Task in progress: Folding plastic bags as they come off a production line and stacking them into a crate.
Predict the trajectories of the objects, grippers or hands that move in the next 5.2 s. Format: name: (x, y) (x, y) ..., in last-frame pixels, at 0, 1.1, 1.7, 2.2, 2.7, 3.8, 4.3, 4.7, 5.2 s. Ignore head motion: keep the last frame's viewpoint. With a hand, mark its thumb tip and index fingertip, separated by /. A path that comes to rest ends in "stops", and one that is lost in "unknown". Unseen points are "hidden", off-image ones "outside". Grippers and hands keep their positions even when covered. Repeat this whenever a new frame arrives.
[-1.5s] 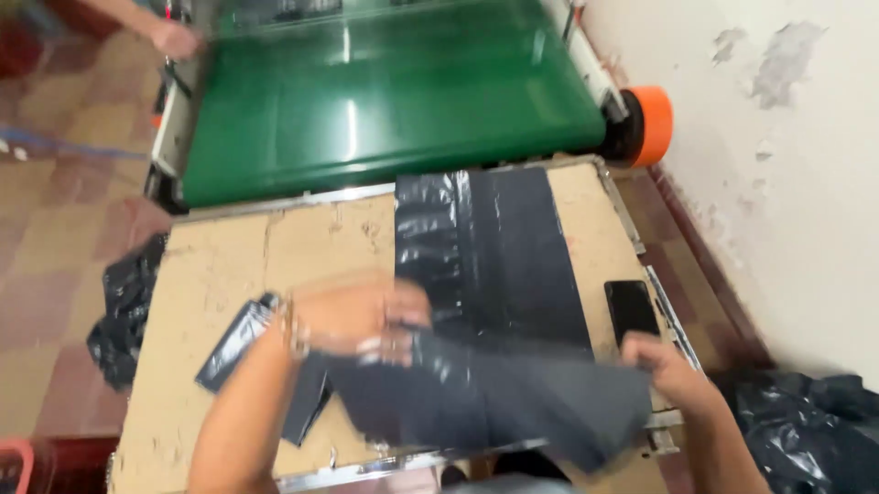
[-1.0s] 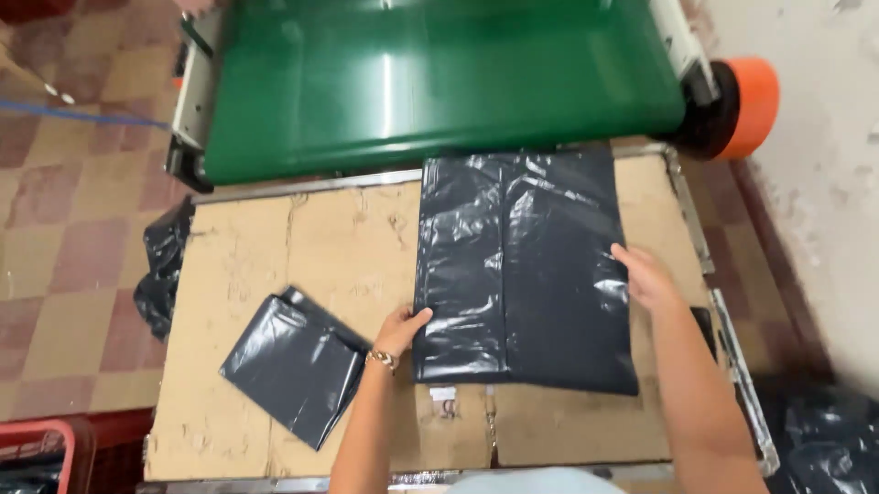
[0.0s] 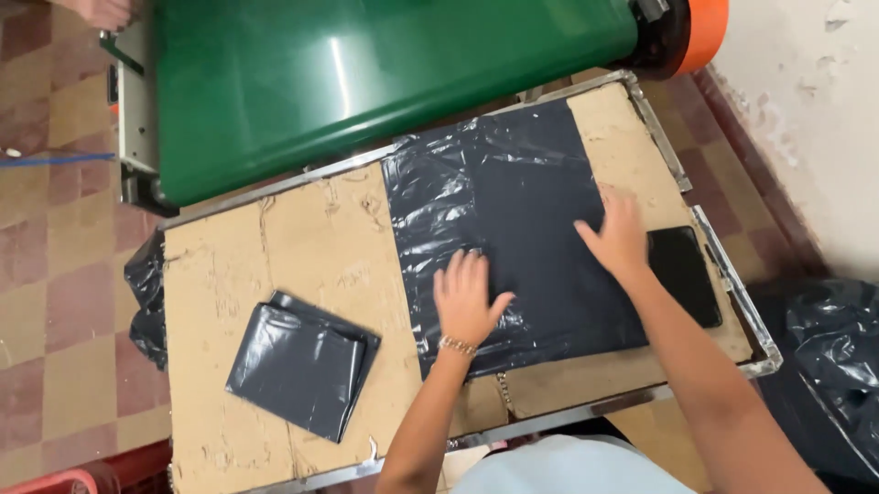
black plastic bag: (511, 240) (511, 296) (517, 301) (519, 302) (523, 305) (583, 313) (604, 337) (483, 354) (382, 336)
left hand: (511, 294)/(480, 261) (368, 266)/(406, 261) (418, 349)/(425, 333) (417, 354)/(422, 344) (457, 393)/(441, 376) (534, 285)/(512, 281) (535, 357)/(522, 344) (255, 350)/(239, 346) (256, 337)/(247, 333)
right hand: (579, 227)/(608, 198) (612, 284)/(606, 282) (626, 319)/(613, 303) (634, 317)/(627, 307) (639, 339)/(628, 345) (619, 351)/(593, 352) (630, 341)/(631, 320) (499, 347)/(512, 327) (409, 365)/(416, 347)

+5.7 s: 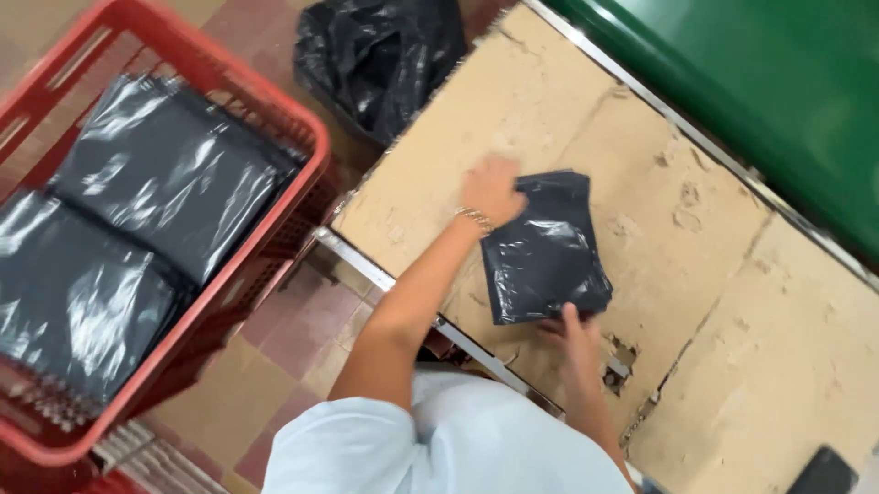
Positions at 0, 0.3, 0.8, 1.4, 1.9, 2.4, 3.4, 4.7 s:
black plastic bag: (545, 250) (535, 263) (195, 198) (125, 180) (210, 170) hidden hidden (252, 168)
black plastic bag: hidden hidden hidden hidden hidden outside (811, 12) (599, 215)
black plastic bag: hidden hidden hidden hidden hidden outside outside (831, 282)
left hand: (517, 194)/(514, 167) (546, 205)/(550, 177) (137, 88)/(116, 100) (141, 106)/(107, 108) (171, 116)/(122, 113) (536, 184)/(531, 180) (652, 79)/(634, 87) (523, 191)/(484, 172)
right hand: (568, 297)/(578, 299) (570, 288)/(610, 251) (304, 178)/(297, 121) (179, 300)/(145, 267) (233, 252)/(211, 226) (651, 272)/(642, 256) (853, 260)/(818, 248) (648, 242)/(650, 236)

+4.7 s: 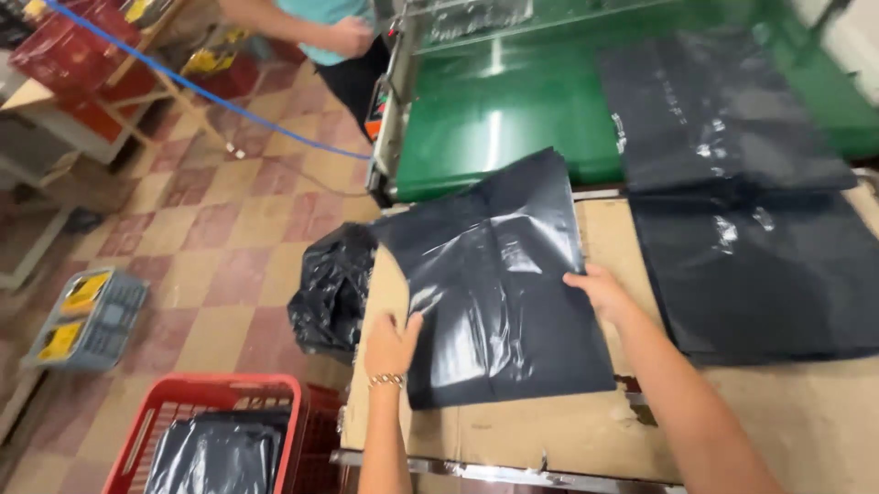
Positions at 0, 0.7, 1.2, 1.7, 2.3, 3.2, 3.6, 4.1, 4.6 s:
black plastic bag: (497, 288) (499, 292) (517, 277) (558, 266) (497, 314) (508, 339) (503, 353) (512, 353) (531, 372)
left hand: (419, 314)/(395, 320) (423, 376)/(414, 386) (432, 380)/(426, 370) outside (515, 318)/(502, 290) (398, 267)/(448, 279) (422, 316)/(400, 306) (448, 424)/(443, 422) (471, 351)/(470, 354)
right hand: (560, 277)/(564, 270) (598, 355)/(601, 332) (543, 313)/(545, 290) (586, 233)/(603, 222) (527, 232)/(549, 212) (554, 284)/(558, 269) (591, 341)/(577, 348) (485, 447)/(471, 390) (577, 415)/(571, 425)

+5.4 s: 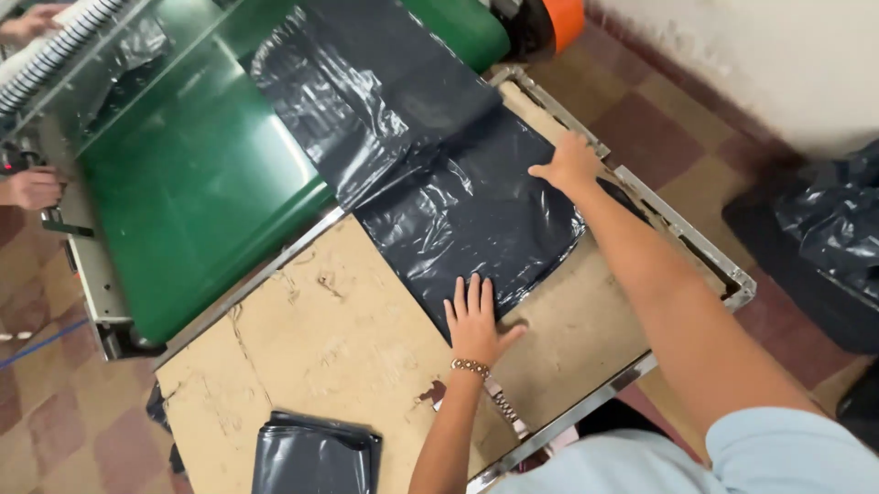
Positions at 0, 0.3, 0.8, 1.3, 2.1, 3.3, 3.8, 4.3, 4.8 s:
black plastic bag: (419, 158) (421, 165) (437, 208) (473, 377) (447, 269) (465, 294) (464, 294) (474, 330) (486, 335)
left hand: (525, 333)/(489, 282) (528, 312)/(481, 276) (428, 389)/(442, 365) (414, 472)/(391, 477) (411, 399)/(410, 398) (483, 300)/(455, 273) (357, 296)/(417, 282) (377, 322)/(377, 321) (482, 322)/(444, 297)
right hand: (531, 170)/(565, 143) (514, 164)/(532, 154) (564, 217)/(536, 217) (642, 358)/(646, 364) (559, 322)/(581, 286) (459, 200)/(496, 161) (446, 214)/(447, 197) (565, 317)/(557, 322) (464, 345)/(457, 298)

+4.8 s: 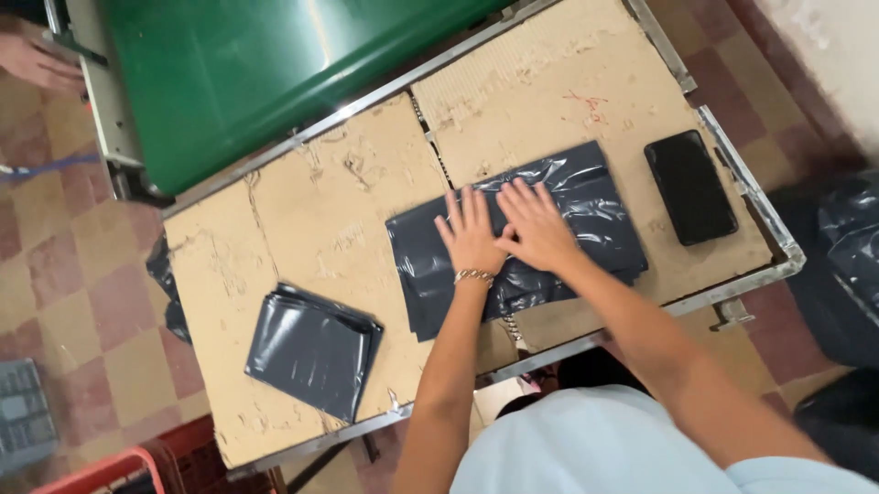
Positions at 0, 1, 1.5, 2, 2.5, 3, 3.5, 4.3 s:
black plastic bag: (515, 240) (550, 246) (559, 236) (517, 258) (298, 342) (316, 337) (261, 402) outside
left hand: (513, 228)/(480, 194) (491, 216)/(480, 220) (499, 218)/(471, 217) (444, 298)/(437, 285) (246, 318)/(239, 313) (283, 299)/(267, 296) (204, 415)/(186, 419) outside
right hand: (492, 244)/(496, 194) (587, 274)/(587, 294) (608, 267)/(606, 267) (577, 247)/(561, 238) (332, 358)/(347, 343) (334, 354)/(352, 320) (305, 370)/(293, 342) outside

